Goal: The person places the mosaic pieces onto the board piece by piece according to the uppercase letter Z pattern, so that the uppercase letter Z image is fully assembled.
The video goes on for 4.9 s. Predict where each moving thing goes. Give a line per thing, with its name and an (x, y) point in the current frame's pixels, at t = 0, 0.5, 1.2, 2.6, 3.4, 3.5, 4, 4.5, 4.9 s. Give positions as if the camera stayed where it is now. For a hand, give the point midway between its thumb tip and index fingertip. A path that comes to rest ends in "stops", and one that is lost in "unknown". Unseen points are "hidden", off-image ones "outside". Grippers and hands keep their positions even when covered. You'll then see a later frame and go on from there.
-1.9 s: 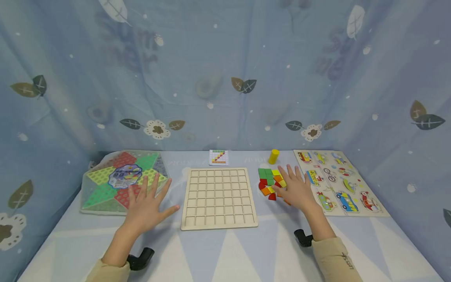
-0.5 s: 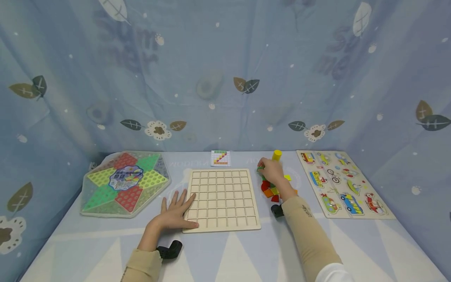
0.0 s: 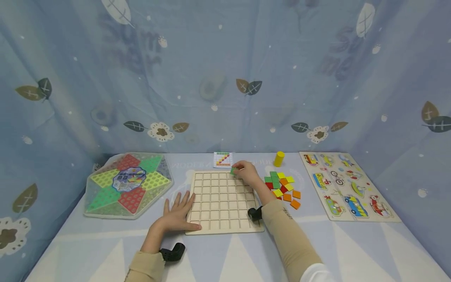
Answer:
green square tile: (233, 170) (213, 174) (206, 175) stops
green square tile: (268, 179) (268, 179) (268, 179) hidden (268, 179) (267, 178) (243, 171) (221, 173) (216, 174)
right hand: (230, 170) (211, 172) (204, 173) (247, 169) (267, 180) (265, 178) (241, 170) (218, 171) (213, 172)

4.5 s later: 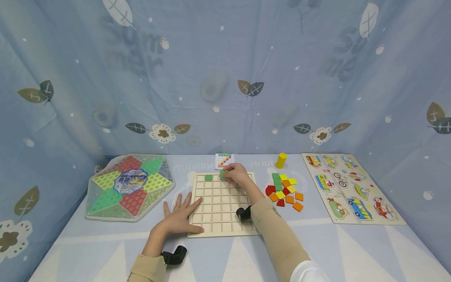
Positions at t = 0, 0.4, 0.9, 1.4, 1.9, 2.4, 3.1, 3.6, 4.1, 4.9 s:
green square tile: (276, 176) (276, 176) (276, 176) (276, 176) (275, 175) (274, 174) (234, 176) (224, 176) stops
right hand: (220, 173) (215, 174) (214, 176) (232, 171) (267, 172) (272, 174) (229, 171) (222, 175) (225, 172) (272, 181)

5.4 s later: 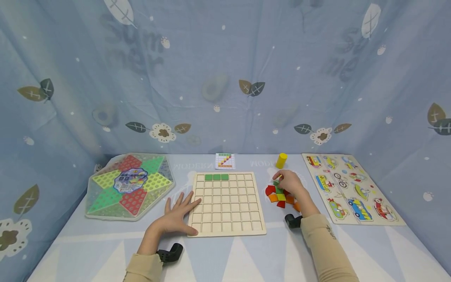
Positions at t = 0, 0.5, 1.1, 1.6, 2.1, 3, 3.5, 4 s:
green square tile: (276, 183) (247, 173) (232, 176) stops
green square tile: (279, 190) (279, 190) (279, 190) (279, 190) (279, 190) (278, 188) (260, 178) (241, 175)
right hand: (273, 182) (245, 173) (231, 175) (235, 173) (261, 175) (274, 186) (257, 176) (240, 173)

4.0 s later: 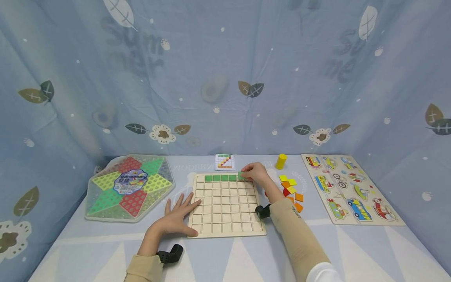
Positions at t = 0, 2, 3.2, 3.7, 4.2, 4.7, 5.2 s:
red quarter-circle tile: hidden (271, 186) (241, 182) stops
right hand: (239, 174) (268, 187) (239, 181) (240, 182) (249, 177) (278, 181) (287, 189)

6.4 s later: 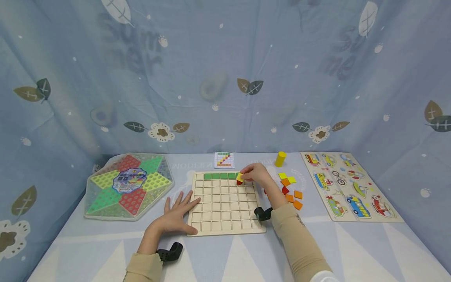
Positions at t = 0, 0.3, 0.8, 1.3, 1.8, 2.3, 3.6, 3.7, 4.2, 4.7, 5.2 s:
golden yellow square tile: (240, 177) (232, 180) stops
red quarter-circle tile: (267, 190) (267, 190) (267, 190) (267, 190) (267, 190) (266, 188) (236, 187) (235, 188) stops
right hand: (239, 176) (231, 178) (230, 181) (246, 178) (261, 184) (259, 186) (234, 184) (233, 185) (232, 187) (235, 184) (266, 177)

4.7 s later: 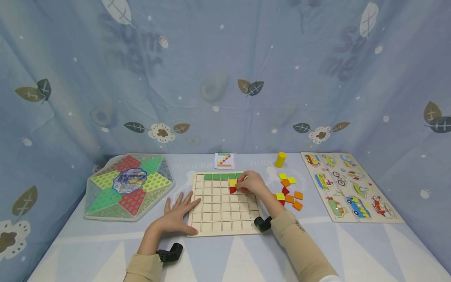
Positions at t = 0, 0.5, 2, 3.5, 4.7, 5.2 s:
bright yellow square tile: (283, 176) hidden (226, 185) (225, 189) stops
red quarter-circle tile: (285, 191) (285, 191) (285, 191) hidden (272, 182) (239, 189)
right hand: (236, 185) (267, 178) (225, 184) (272, 186) (269, 184) (237, 187)

